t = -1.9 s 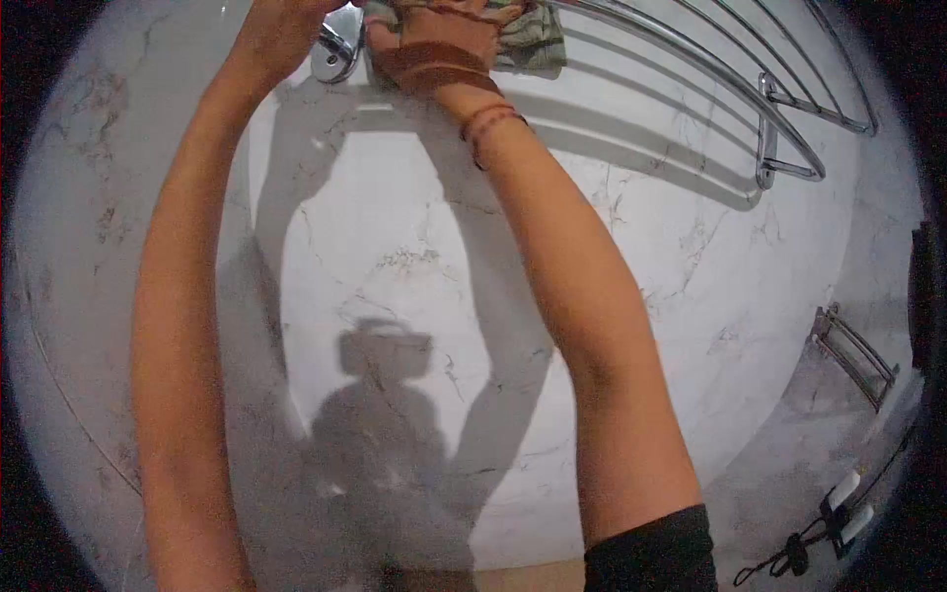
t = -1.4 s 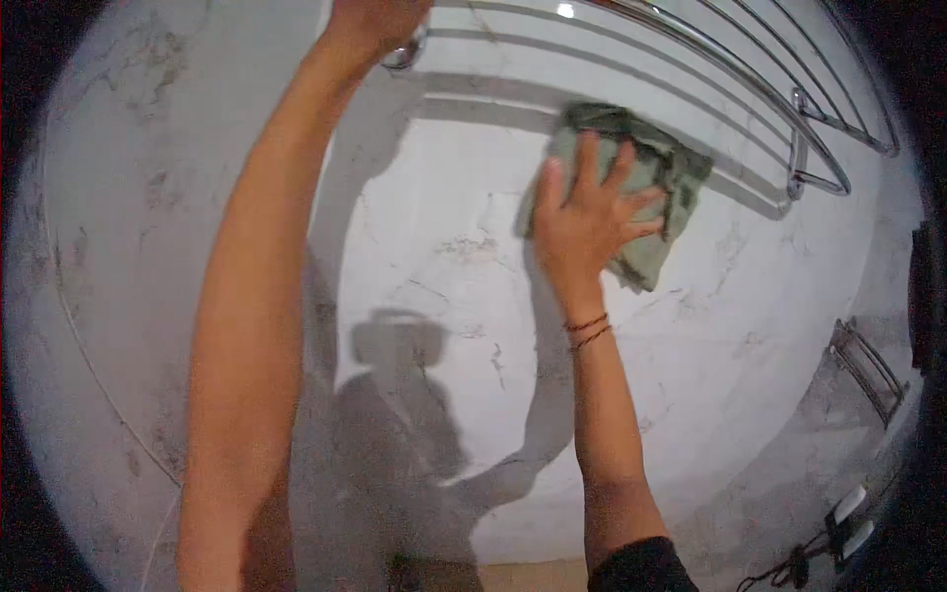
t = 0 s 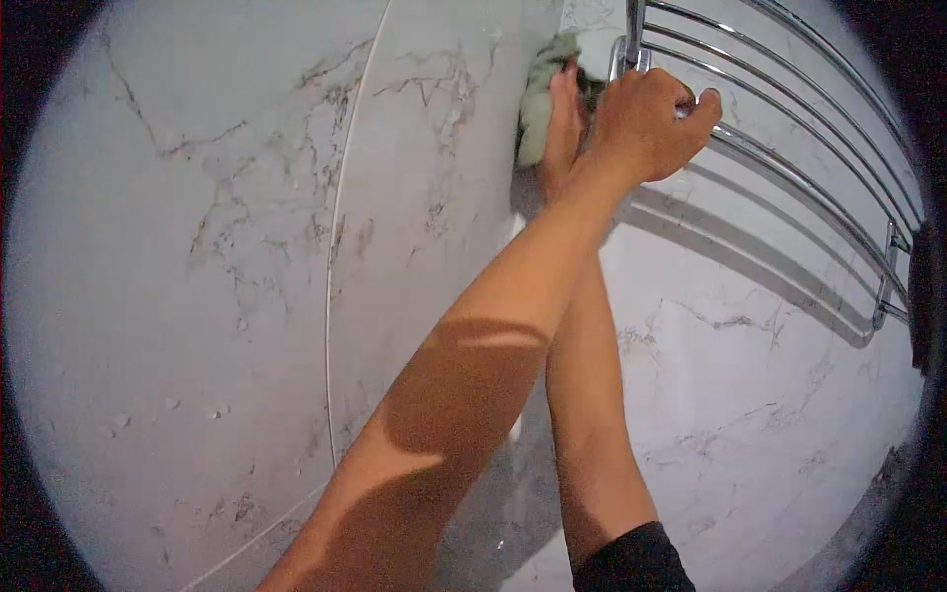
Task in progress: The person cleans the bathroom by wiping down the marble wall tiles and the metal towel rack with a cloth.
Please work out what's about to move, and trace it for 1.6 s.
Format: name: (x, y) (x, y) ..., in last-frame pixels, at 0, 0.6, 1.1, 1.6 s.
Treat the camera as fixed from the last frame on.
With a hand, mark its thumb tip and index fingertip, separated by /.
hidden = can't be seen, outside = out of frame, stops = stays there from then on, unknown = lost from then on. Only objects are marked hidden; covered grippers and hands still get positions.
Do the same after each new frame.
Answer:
green cleaning cloth: (547, 92) (541, 76) (669, 264) (577, 305)
left hand: (714, 101)/(681, 124) (716, 109)/(685, 118) (713, 96)/(661, 123) (710, 87)/(659, 117)
right hand: (549, 87)/(573, 68) (537, 64)/(563, 49) (609, 250)/(641, 227) (520, 293)/(541, 266)

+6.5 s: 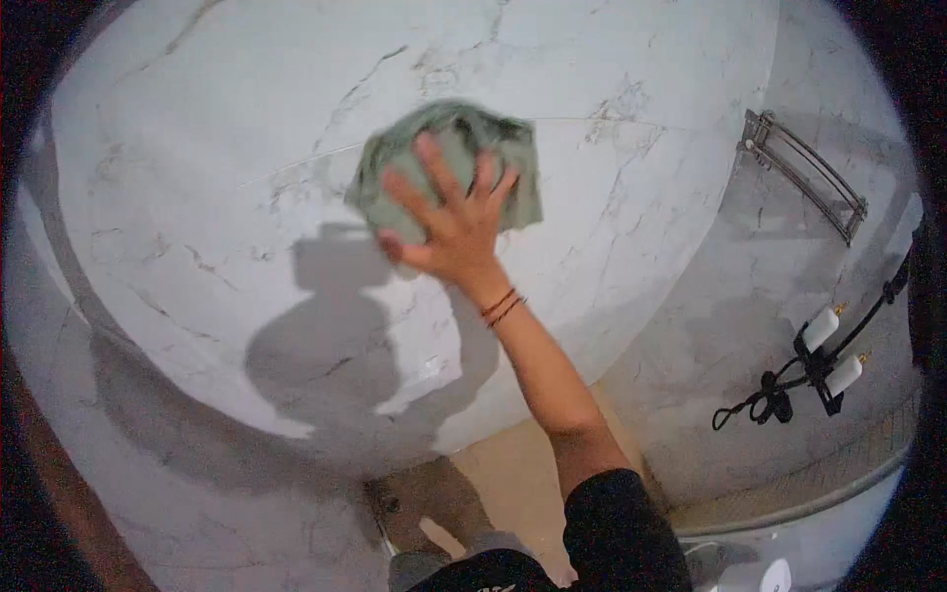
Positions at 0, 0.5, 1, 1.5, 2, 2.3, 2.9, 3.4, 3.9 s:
green cleaning cloth: hidden (632, 231) (521, 349) (580, 345) (448, 395) (474, 391) (585, 352) (526, 369) (444, 416)

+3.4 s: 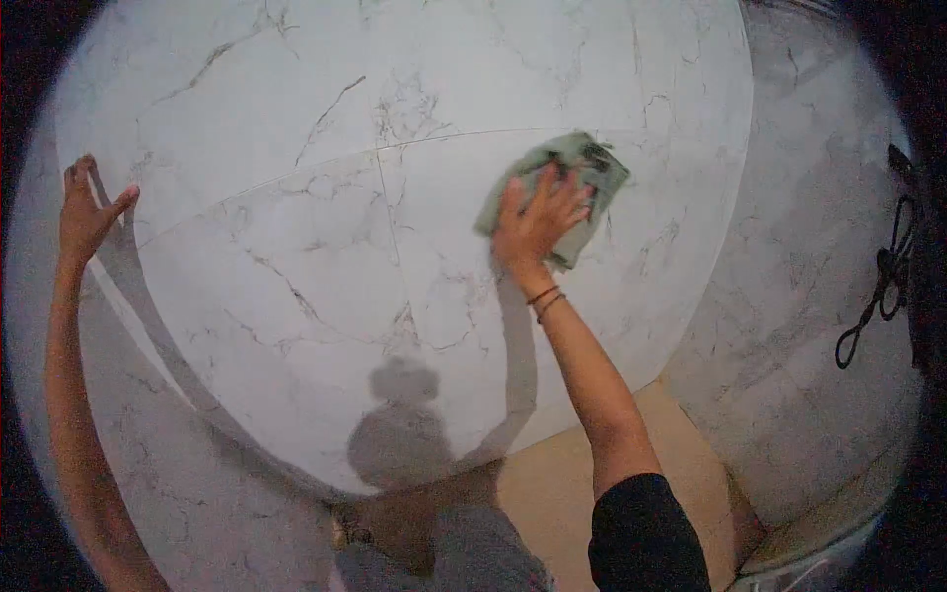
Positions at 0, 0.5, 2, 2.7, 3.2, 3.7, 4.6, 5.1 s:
green cleaning cloth: (558, 194) (418, 333) (527, 255) (510, 318) (613, 277) (593, 312) (488, 356) (618, 292)
right hand: (510, 188)/(551, 162) (424, 369)/(397, 357) (480, 262)/(516, 239) (513, 360)/(493, 350) (591, 285)/(614, 266) (597, 292)/(611, 305) (482, 393)/(470, 376) (599, 298)/(623, 284)

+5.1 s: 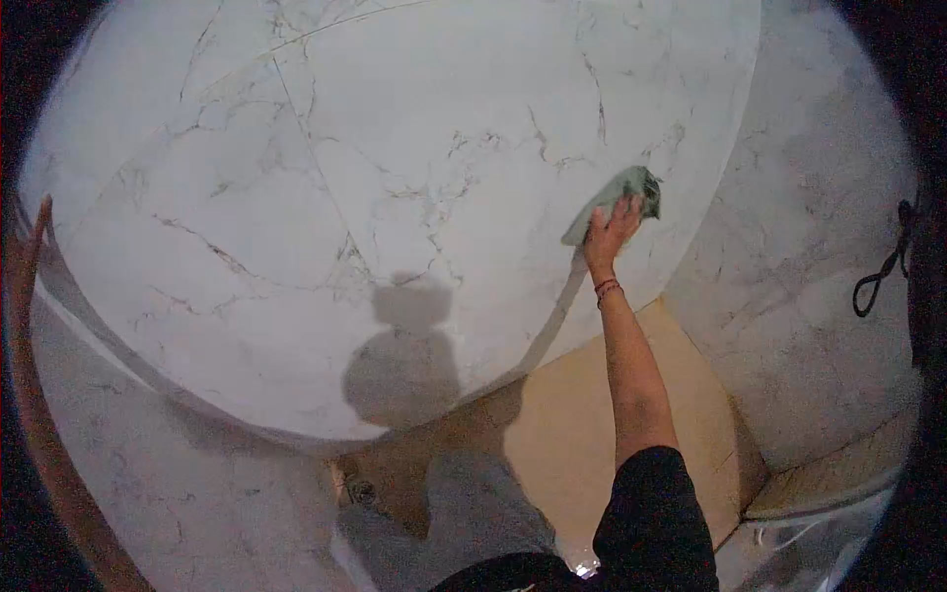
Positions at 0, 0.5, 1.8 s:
green cleaning cloth: (616, 203) (565, 267) (544, 292)
right hand: (593, 210)/(621, 193) (552, 256)/(575, 258) (520, 318)/(531, 296)

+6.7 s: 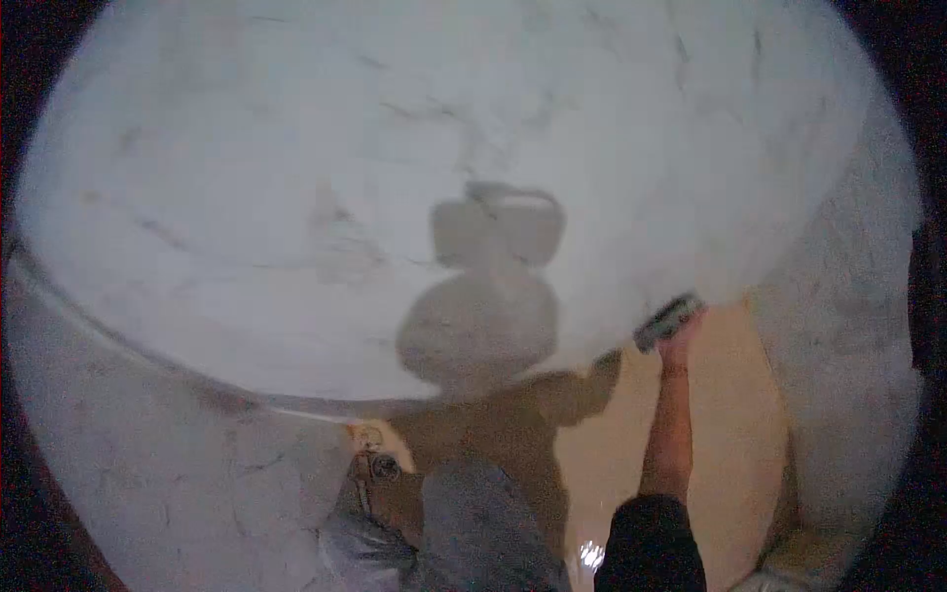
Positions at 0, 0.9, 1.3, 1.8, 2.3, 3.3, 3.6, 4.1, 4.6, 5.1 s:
green cleaning cloth: (667, 321) (472, 444) (354, 535) hidden hidden hidden hidden hidden hidden hidden
right hand: (702, 305)/(681, 288) (479, 422)/(506, 374) (367, 508)/(389, 431) unknown

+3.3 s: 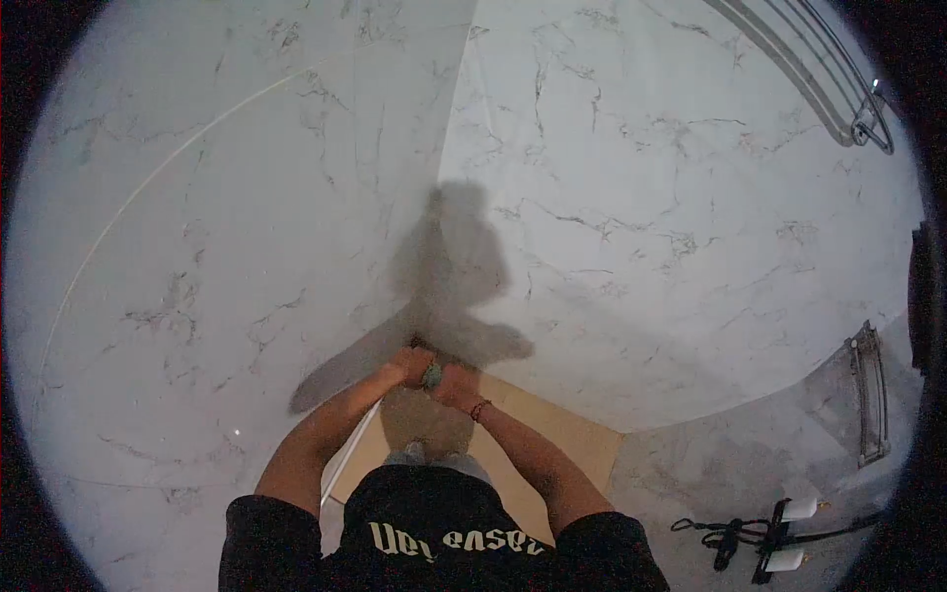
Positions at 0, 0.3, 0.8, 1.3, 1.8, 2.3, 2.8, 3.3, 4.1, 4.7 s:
green cleaning cloth: (431, 374) (436, 371) (439, 356) (482, 351) (628, 291) (670, 170) (651, 131) (603, 162) (708, 254) (695, 284)
left hand: (420, 375)/(424, 366) (422, 376)/(434, 356) (441, 349)/(421, 352) (484, 359)/(475, 343) (493, 363)/(489, 336) (484, 302)/(483, 290) (521, 380)/(513, 372) (540, 375)/(535, 368) (536, 343)/(531, 324) (555, 289)/(549, 259)
right hand: (431, 392)/(449, 382) (433, 387)/(446, 370) (443, 391)/(460, 361) (491, 365)/(487, 355) (636, 309)/(636, 290) (656, 151)/(691, 145) (597, 106)/(633, 77) (561, 150)/(572, 121) (673, 241)/(701, 225) (681, 261)/(709, 255)

